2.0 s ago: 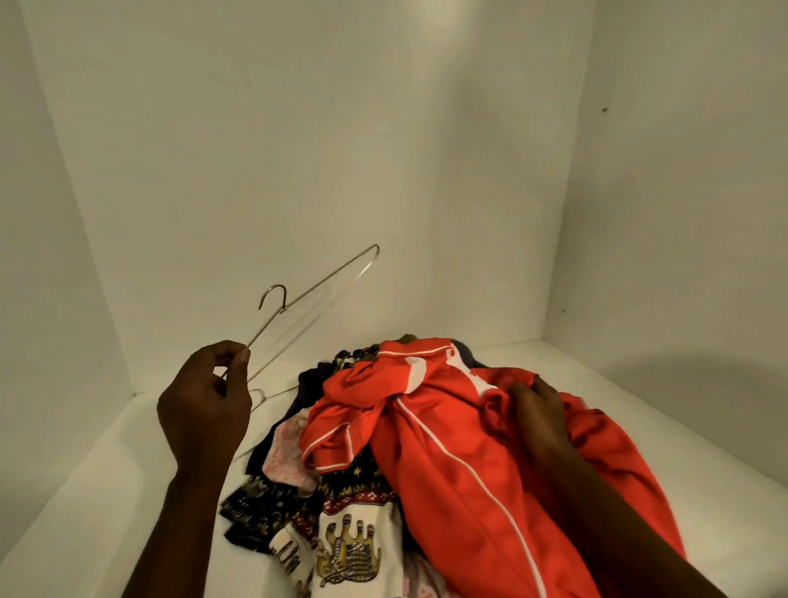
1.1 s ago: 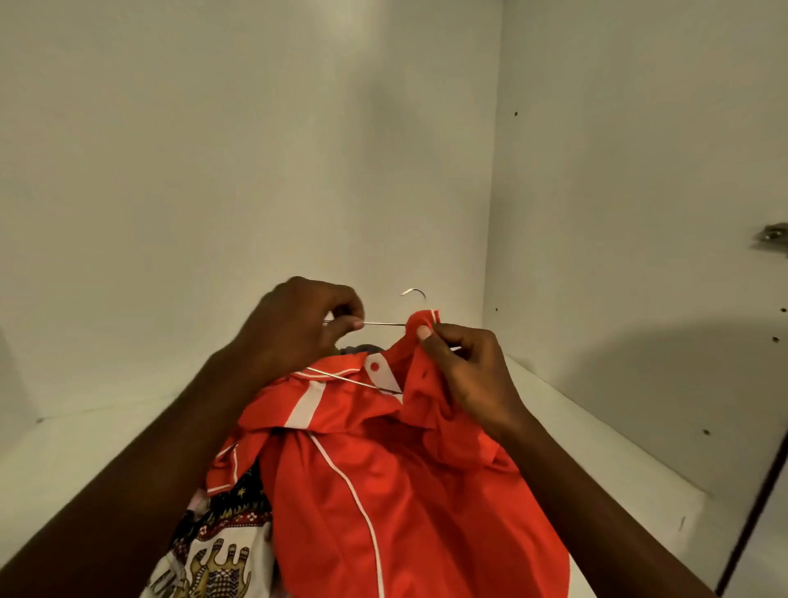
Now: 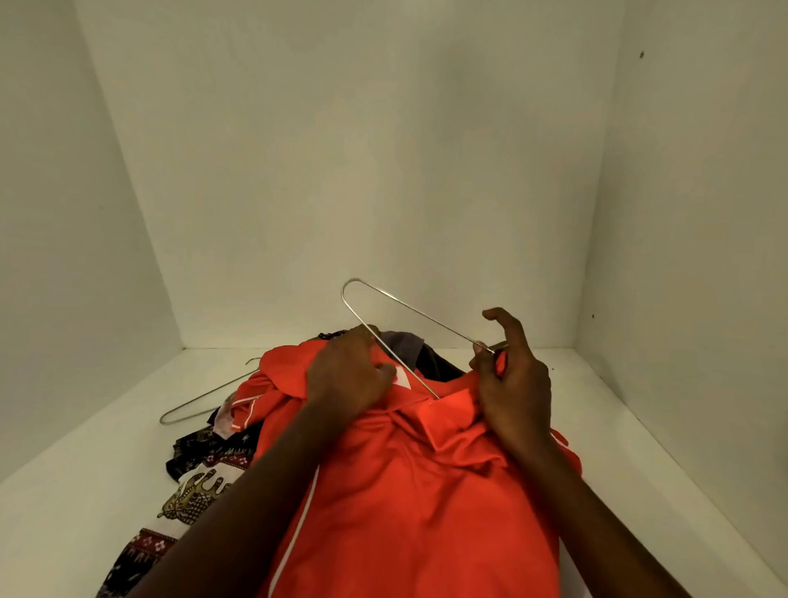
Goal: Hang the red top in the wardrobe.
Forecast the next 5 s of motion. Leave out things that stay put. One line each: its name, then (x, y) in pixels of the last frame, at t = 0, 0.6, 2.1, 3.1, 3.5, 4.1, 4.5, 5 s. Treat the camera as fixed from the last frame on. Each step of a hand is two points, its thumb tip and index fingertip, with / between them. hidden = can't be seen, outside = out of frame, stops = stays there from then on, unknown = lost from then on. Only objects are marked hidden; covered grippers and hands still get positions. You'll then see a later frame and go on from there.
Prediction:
red polo shirt with white trim: (419, 481) (389, 474) (358, 444) (381, 472) (374, 466) (365, 464) (346, 462) (343, 466)
wire hanger: (449, 360) (414, 369) (281, 329) (334, 354) (323, 350) (286, 349) stops
left hand: (391, 362)/(377, 343) (307, 339)/(290, 322) (250, 296)/(247, 315) (346, 348)/(330, 352) (350, 355)/(334, 336) (383, 399)/(371, 394) (377, 391)/(367, 383) (372, 407)/(378, 397)
right hand: (483, 350)/(488, 312) (444, 359)/(448, 337) (397, 344)/(429, 335) (430, 384)/(426, 374) (412, 365)/(437, 341) (378, 422)/(388, 411) (382, 399)/(378, 419) (377, 416)/(380, 434)

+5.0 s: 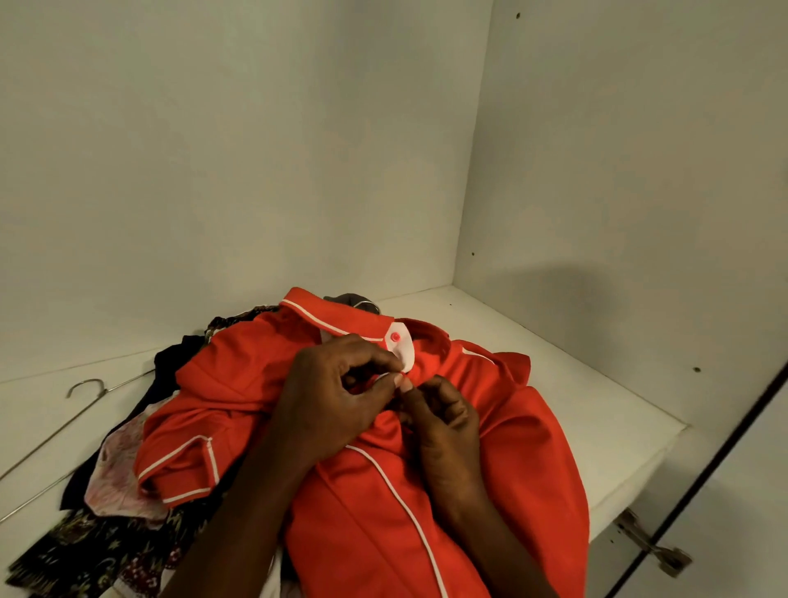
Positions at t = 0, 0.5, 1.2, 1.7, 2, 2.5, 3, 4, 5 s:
red polo shirt with white trim: (382, 456) (381, 458) (383, 463) (383, 469) (383, 473) (383, 470) (386, 469) (395, 463) (398, 467)
left hand: (395, 378)/(400, 366) (404, 381)/(399, 374) (365, 385)/(391, 378) (369, 381)/(381, 372) (386, 375)/(384, 376) (396, 389)/(389, 382) (392, 375)/(388, 363) (389, 354)/(378, 361) (417, 388)/(405, 385)
right hand: (399, 387)/(403, 406) (402, 396)/(399, 396) (389, 398)/(400, 417) (395, 389)/(393, 392) (413, 401)/(403, 392) (390, 408)/(394, 412) (392, 397)/(395, 408) (428, 377)/(422, 383) (419, 397)/(419, 379)

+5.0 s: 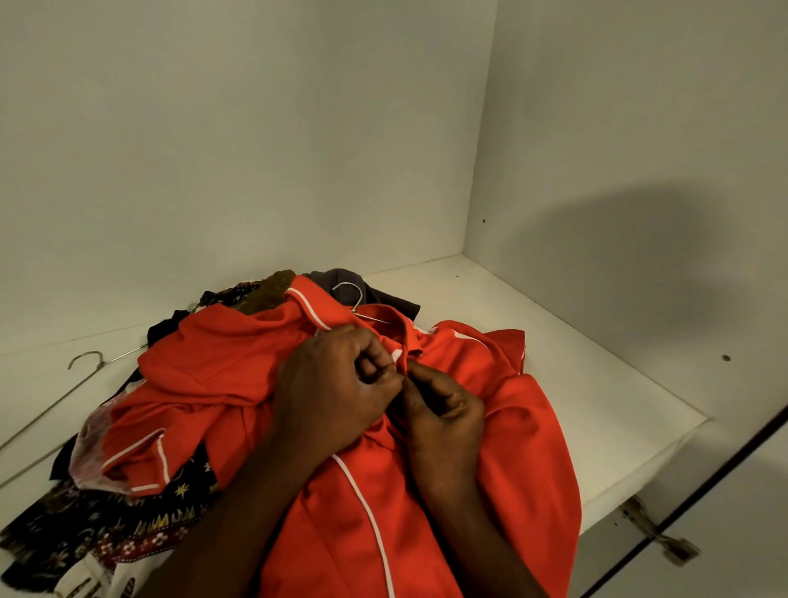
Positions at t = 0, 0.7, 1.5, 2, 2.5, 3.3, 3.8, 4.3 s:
red polo shirt with white trim: (369, 456) (366, 455) (367, 451) (350, 441) (352, 386) (455, 77) outside outside
wire hanger: (357, 313) (357, 313) (357, 313) (357, 313) (357, 260) outside hidden hidden
left hand: (392, 375)/(382, 372) (378, 368)/(396, 360) (389, 356)/(388, 365) (361, 288)/(339, 283) (354, 254)/(346, 240) unknown
right hand: (400, 382)/(399, 364) (397, 362)/(400, 351) (389, 364)/(396, 372) (404, 362)/(404, 361) (429, 342)/(430, 332) outside unknown

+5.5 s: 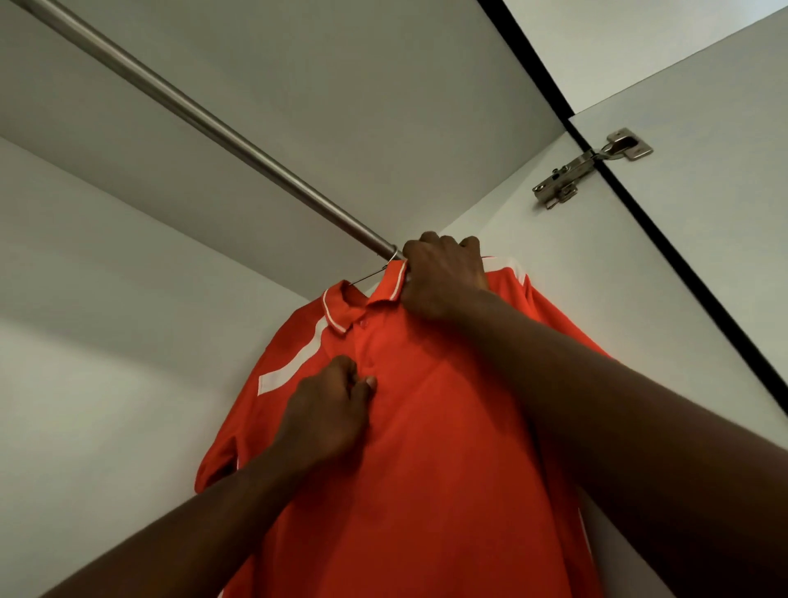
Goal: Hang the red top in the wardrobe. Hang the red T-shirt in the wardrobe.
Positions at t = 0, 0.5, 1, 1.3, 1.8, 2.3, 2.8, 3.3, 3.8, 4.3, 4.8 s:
red polo shirt with white trim: (419, 444) (430, 589) (441, 482) stops
left hand: (375, 369)/(362, 382) (217, 481)/(203, 433) unknown
right hand: (404, 283)/(407, 259) (277, 384)/(299, 328) unknown

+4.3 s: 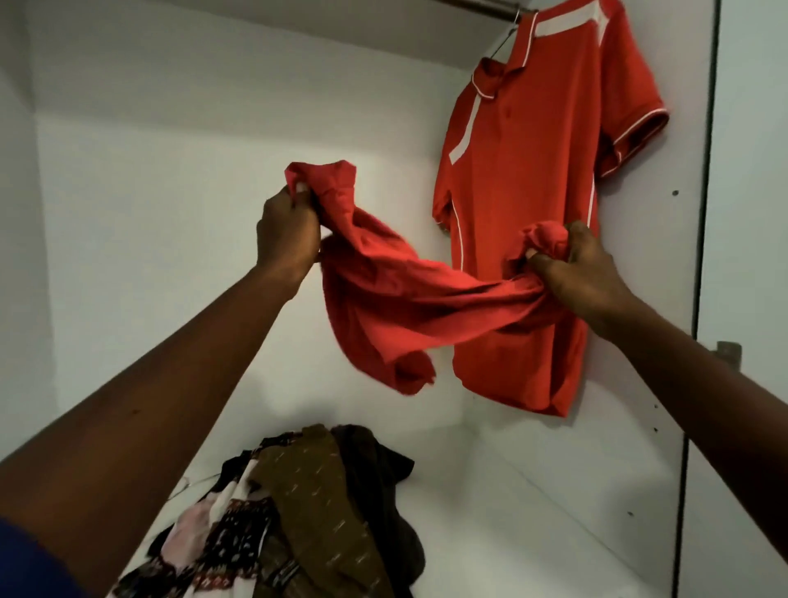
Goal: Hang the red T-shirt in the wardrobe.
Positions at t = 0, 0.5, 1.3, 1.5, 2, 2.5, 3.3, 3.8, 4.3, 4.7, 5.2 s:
red SMART T-shirt: (412, 302) (327, 381) (265, 417) (339, 462) (360, 541) (351, 533) (351, 533) (351, 533) outside outside outside
wire hanger: (153, 521) (153, 521) (153, 521) (153, 521) (153, 521) (153, 521) (165, 492) (106, 497) outside outside (181, 581)
left hand: (297, 181)/(320, 201) (53, 207)/(95, 210) (121, 22)/(137, 32) (258, 218)/(264, 220) (336, 372)/(332, 383) (183, 501)/(162, 494) (137, 521)/(105, 572) (57, 586)/outside outside outside outside
right hand: (530, 246)/(544, 238) (507, 250)/(513, 251) (493, 277)/(526, 256) (472, 375)/(495, 356) (402, 453)/(405, 429) (276, 498)/(268, 501) (284, 496)/(277, 503) (268, 513)/(289, 492) (295, 519)/(302, 528) (291, 529)/(295, 529) (294, 495)/(293, 499)

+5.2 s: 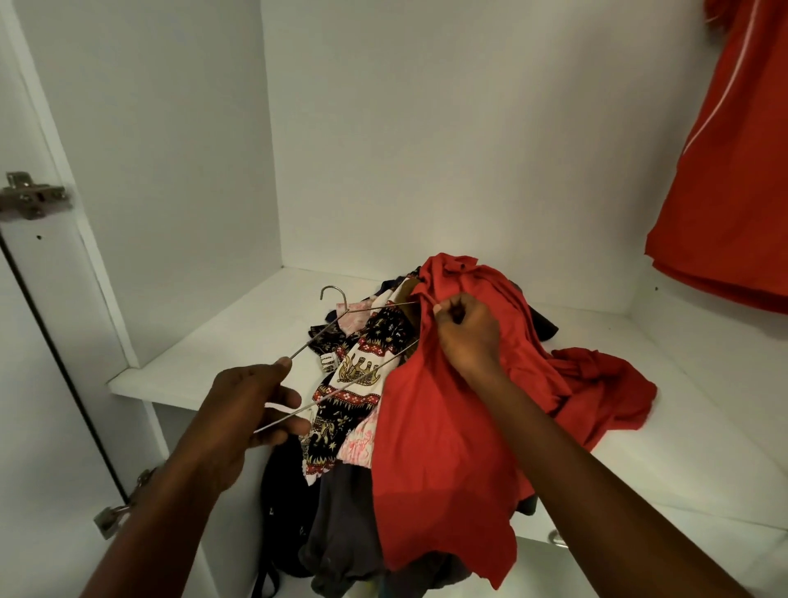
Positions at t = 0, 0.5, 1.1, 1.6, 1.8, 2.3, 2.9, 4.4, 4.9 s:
red SMART T-shirt: (474, 413) (473, 413) (470, 422) (472, 407) (465, 406) (467, 399) (465, 408) (624, 16) outside
wire hanger: (351, 339) (304, 341) (353, 327) (409, 290) (424, 292) (416, 299) (392, 326) outside outside
left hand: (286, 361)/(292, 382) (203, 376)/(189, 422) (279, 365)/(275, 389) (398, 309)/(417, 305) (423, 315)/(435, 304) (430, 343)/(430, 331) (401, 363)/(389, 365) outside outside
right hand: (441, 306)/(439, 309) (450, 304)/(450, 309) (435, 309)/(433, 316) (465, 320)/(444, 318) (453, 349)/(455, 357) (439, 345)/(438, 349) (430, 343)/(433, 330) outside outside

